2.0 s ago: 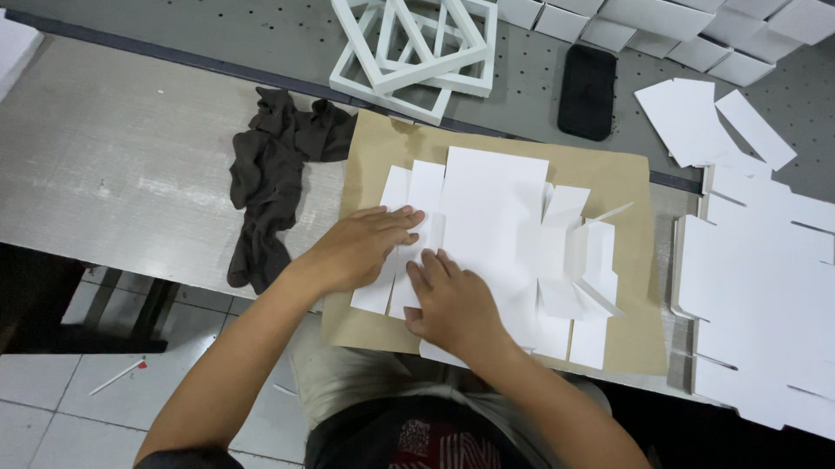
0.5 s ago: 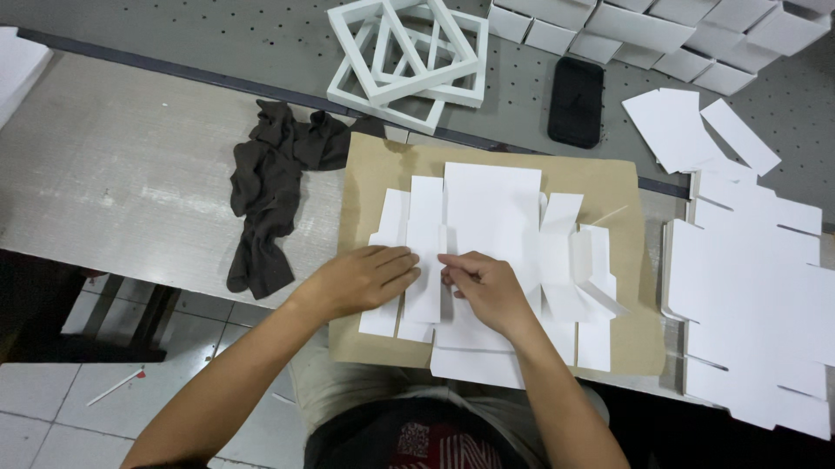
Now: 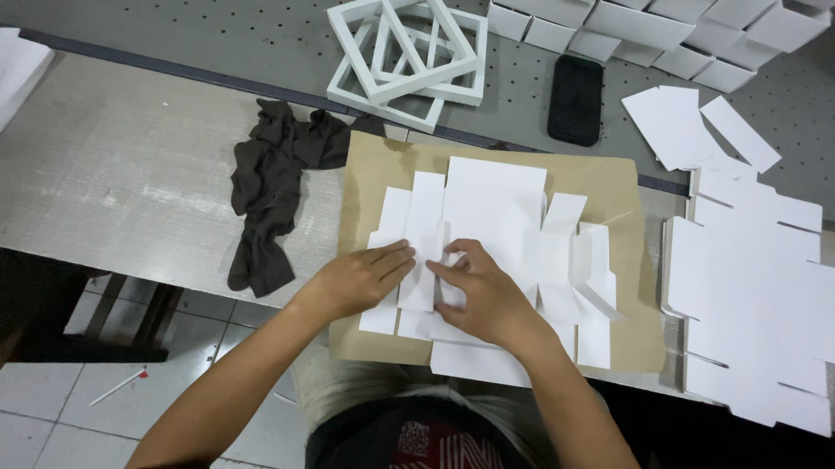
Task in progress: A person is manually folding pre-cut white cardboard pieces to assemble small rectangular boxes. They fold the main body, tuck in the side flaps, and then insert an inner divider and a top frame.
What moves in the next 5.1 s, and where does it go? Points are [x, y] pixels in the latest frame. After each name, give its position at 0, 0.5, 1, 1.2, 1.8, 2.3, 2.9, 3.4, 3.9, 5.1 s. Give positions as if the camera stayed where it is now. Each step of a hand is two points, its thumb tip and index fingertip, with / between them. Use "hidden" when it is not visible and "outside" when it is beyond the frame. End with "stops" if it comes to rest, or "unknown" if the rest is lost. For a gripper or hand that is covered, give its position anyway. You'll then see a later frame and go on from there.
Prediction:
white cardboard box blank with folded flaps: [491, 250] [492, 251] [491, 250] [491, 251] [491, 246] [493, 247] [484, 220] [434, 239] [452, 261] [453, 257]
left hand: [398, 273]/[409, 264] [401, 270]/[406, 263] [401, 262]/[404, 256] [405, 254]/[402, 251] [416, 248]/[417, 238] [418, 252]/[413, 239] [403, 258]/[398, 267] [447, 330]/[457, 317] [486, 317]/[501, 291] [488, 313]/[506, 283]
right hand: [440, 309]/[431, 269] [440, 280]/[435, 265] [436, 269]/[437, 270] [435, 252]/[443, 257] [435, 246]/[436, 236] [425, 254]/[429, 221] [485, 300]/[487, 313] [482, 314]/[475, 306] [536, 297]/[526, 291] [518, 285]/[518, 282]

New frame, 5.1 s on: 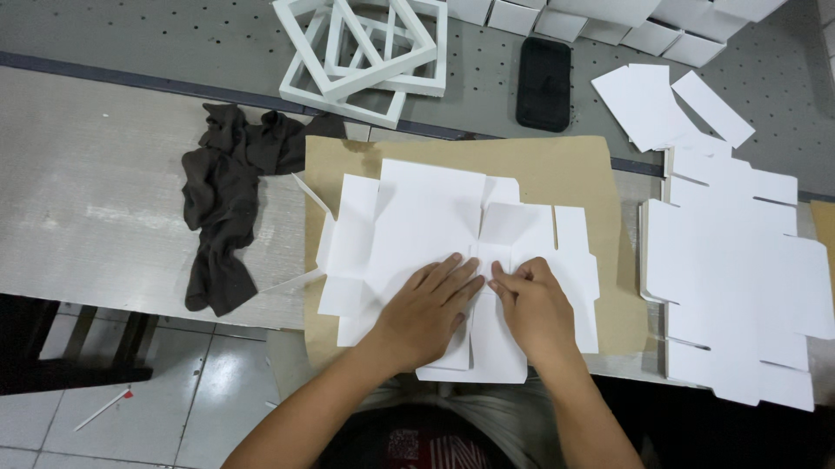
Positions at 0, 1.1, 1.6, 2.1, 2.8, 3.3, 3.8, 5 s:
white cardboard box blank with folded flaps: [424, 258] [423, 264] [426, 268] [433, 265] [432, 272] stops
left hand: [462, 315]/[480, 281] [266, 242]/[274, 232] [325, 264]/[324, 232] [364, 268]/[352, 226] [371, 265]/[384, 226] [396, 221]/[393, 229] [398, 224]/[395, 226] [393, 230]/[403, 212]
right hand: [493, 282]/[494, 278] [576, 248]/[550, 256] [524, 261]/[520, 251] [510, 255]/[514, 227] [482, 227]/[480, 226] [477, 237]/[482, 223] [475, 232]/[500, 192] [470, 240]/[483, 233]

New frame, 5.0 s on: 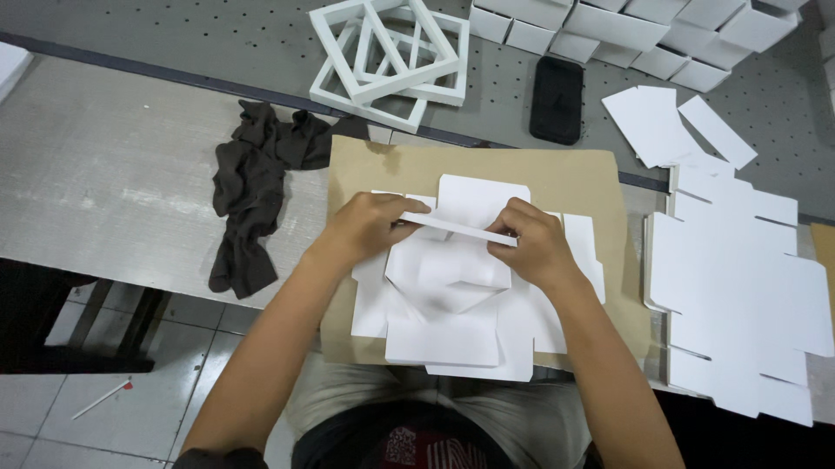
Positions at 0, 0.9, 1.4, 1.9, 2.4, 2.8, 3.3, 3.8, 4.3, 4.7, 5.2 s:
white cardboard box blank with folded flaps: [446, 274] [448, 273] [446, 276] [445, 281] [451, 283] [452, 283] [445, 287] stops
left hand: [412, 227]/[422, 210] [423, 225]/[424, 218] [419, 226]/[425, 210] [401, 239]/[412, 236] [405, 235]/[421, 222] [399, 230]/[404, 241] [397, 237]/[411, 235] [412, 239]/[419, 232] [397, 250]/[404, 235] [406, 253]/[402, 231] [395, 255]/[404, 231]
right hand: [483, 242]/[496, 236] [475, 233]/[485, 231] [482, 239]/[491, 237] [494, 264]/[494, 252] [499, 247]/[480, 242] [495, 247]/[478, 234] [503, 247]/[489, 246] [463, 247]/[452, 236] [465, 248]/[458, 242] [457, 271]/[450, 231] [464, 274]/[454, 224]

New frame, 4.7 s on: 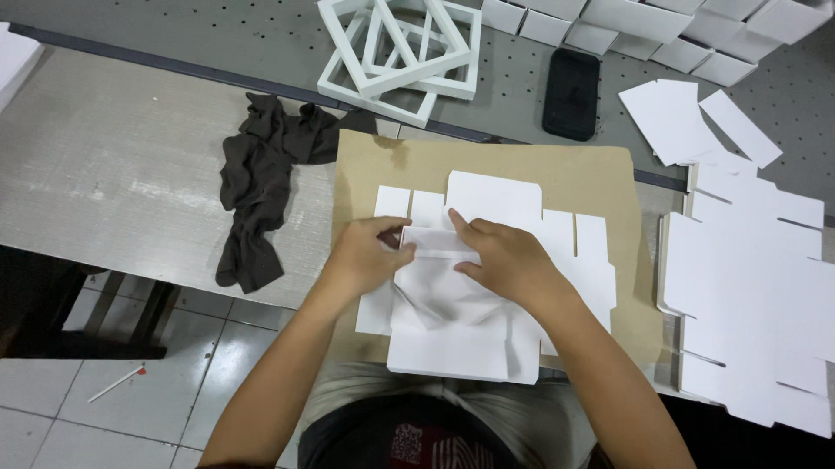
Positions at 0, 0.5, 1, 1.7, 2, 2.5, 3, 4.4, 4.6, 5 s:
white cardboard box blank with folded flaps: [449, 290] [450, 289] [453, 290] [455, 296] [465, 295] [469, 297] [470, 298] [471, 314] stops
left hand: [411, 249]/[408, 226] [400, 250]/[409, 226] [403, 250]/[416, 223] [406, 244]/[418, 241] [430, 301]/[430, 196] [431, 316]/[428, 232] [412, 249]/[420, 246] [445, 263]/[442, 277] stops
right hand: [463, 268]/[456, 227] [470, 271]/[460, 220] [477, 262]/[462, 224] [489, 256]/[476, 244] [488, 250]/[468, 223] [474, 260]/[449, 234] [527, 249]/[508, 240] [514, 271]/[505, 224] [515, 267]/[506, 223] [520, 255]/[509, 234]

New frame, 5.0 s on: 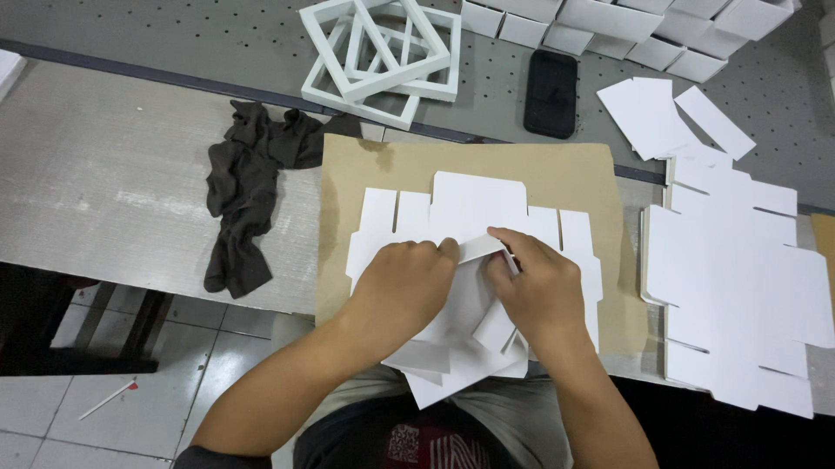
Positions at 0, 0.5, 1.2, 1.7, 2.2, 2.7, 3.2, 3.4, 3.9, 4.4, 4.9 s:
white cardboard box blank with folded flaps: [457, 315] [461, 301] [458, 303] [460, 304] [458, 310] [452, 312] [449, 313] [448, 313] [452, 312] [455, 317] [469, 301]
left hand: [429, 261]/[427, 270] [393, 255]/[395, 264] [431, 250]/[429, 248] [433, 275]/[445, 234] [408, 280]/[434, 245] [420, 264]/[432, 249] [433, 253]/[436, 249] [434, 245]/[439, 242] [429, 243]/[447, 230] [416, 272]/[436, 263] [414, 246]/[418, 255]
right hand: [506, 250]/[493, 229] [505, 275]/[519, 237] [510, 267]/[489, 242] [511, 278]/[499, 242] [510, 285]/[495, 248] [507, 287]/[487, 250] [496, 274]/[478, 252] [500, 273]/[482, 251] [498, 270]/[477, 253] [495, 267]/[469, 263] [477, 258]/[462, 244]

